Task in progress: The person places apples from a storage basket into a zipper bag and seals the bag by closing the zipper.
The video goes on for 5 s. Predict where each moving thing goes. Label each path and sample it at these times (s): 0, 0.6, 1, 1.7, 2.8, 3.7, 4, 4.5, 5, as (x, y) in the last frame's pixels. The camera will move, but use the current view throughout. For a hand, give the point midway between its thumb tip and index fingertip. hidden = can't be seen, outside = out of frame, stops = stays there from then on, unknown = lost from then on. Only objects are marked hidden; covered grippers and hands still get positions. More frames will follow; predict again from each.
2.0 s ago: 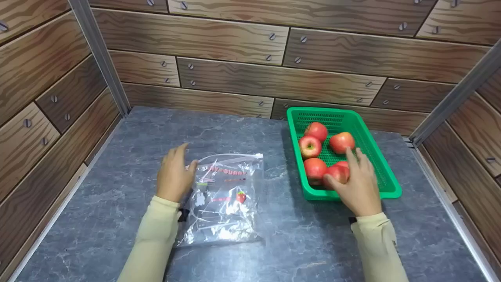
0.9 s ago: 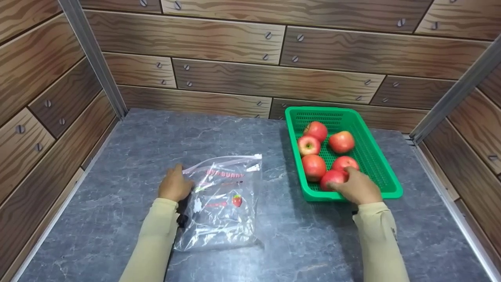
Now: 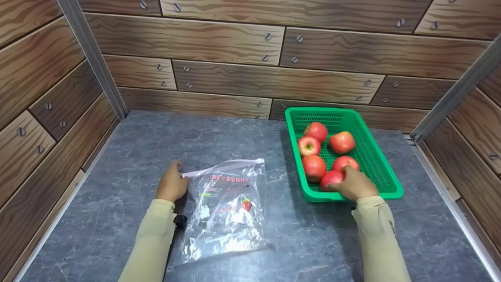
clear zipper bag: (225, 208) (227, 210) (227, 184) (210, 173) (235, 166) (242, 180) (247, 183) (237, 178) (235, 174)
red apple: (332, 182) (333, 180) (340, 169) (334, 158) stops
left hand: (195, 176) (199, 178) (192, 157) (223, 191) (229, 166) (234, 171) (239, 178) (231, 171) (226, 169)
right hand: (339, 179) (339, 177) (343, 168) (339, 159) stops

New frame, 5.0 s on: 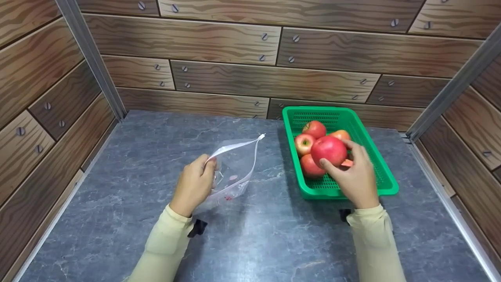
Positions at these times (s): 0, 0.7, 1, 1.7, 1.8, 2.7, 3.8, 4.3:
clear zipper bag: (233, 172) (233, 176) (233, 175) (234, 175) (235, 176) (234, 191) (226, 172) (227, 173)
red apple: (329, 153) (328, 153) (328, 153) (324, 153) (318, 154) (246, 172) hidden hidden
right hand: (335, 153) (335, 153) (335, 154) (330, 155) (324, 156) (255, 175) (308, 164) (308, 164)

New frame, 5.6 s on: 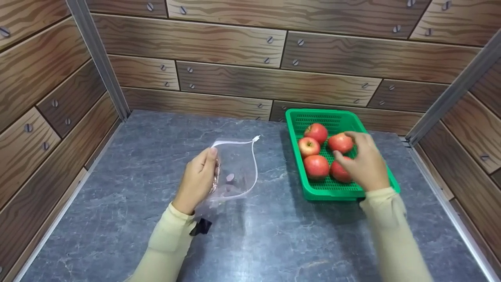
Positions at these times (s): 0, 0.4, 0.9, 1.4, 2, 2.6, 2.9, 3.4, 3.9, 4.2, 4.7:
red apple: (341, 172) (341, 172) (342, 167) (341, 166) (342, 166) (341, 166) (341, 167) (341, 168) (318, 133) (297, 137) (281, 149)
right hand: (344, 146) (343, 148) (341, 167) (339, 167) (342, 169) (336, 168) (335, 164) (346, 165) (337, 143) (322, 156) (305, 165)

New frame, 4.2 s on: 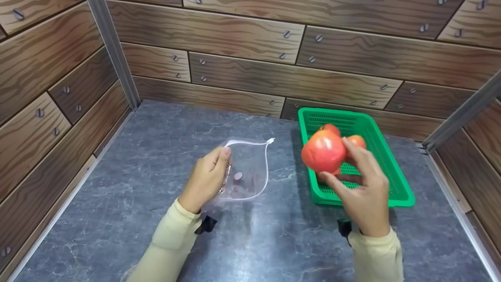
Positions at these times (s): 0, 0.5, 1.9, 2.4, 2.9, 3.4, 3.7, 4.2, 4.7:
clear zipper bag: (244, 172) (245, 173) (239, 190) (243, 183) (240, 182) (240, 183) stops
red apple: (324, 152) (306, 161) (254, 184) (238, 183) (235, 182) (235, 183) (234, 184) (233, 187) (233, 188)
left hand: (238, 160) (239, 162) (247, 166) (237, 160) (236, 161) (238, 164) (236, 164) stops
right hand: (336, 161) (318, 169) (265, 190) (275, 182) (295, 178) (298, 179) (301, 178) (321, 179) (339, 169)

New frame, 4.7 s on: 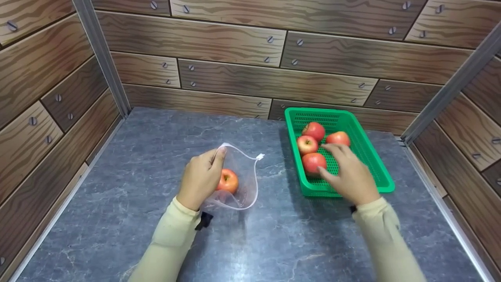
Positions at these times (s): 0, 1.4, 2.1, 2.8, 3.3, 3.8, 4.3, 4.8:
red apple: (314, 164) (313, 164) (312, 165) (311, 165) (323, 135) (300, 144) (294, 154) (286, 158)
right hand: (324, 160) (317, 166) (311, 164) (314, 165) (326, 143) (308, 159) (302, 168) (294, 173)

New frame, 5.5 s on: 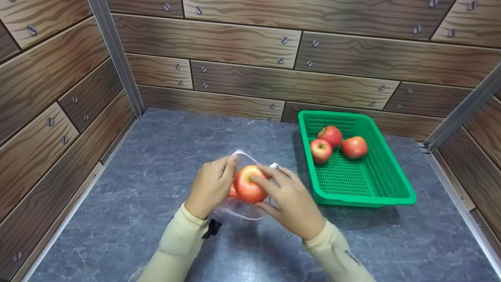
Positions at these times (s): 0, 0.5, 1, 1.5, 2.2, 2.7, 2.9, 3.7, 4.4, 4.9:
clear zipper bag: (240, 201) (234, 192) (236, 192) (238, 194) (237, 196) (237, 197) (237, 197) (236, 194) stops
red apple: (251, 184) (228, 185) (228, 189) (228, 192) (222, 207) stops
left hand: (242, 169) (234, 161) (233, 165) (237, 168) (237, 167) (238, 167) (239, 167) (235, 165) stops
right hand: (260, 193) (261, 181) (311, 179) (318, 175) (321, 175) (338, 170) (347, 153) (321, 150) stops

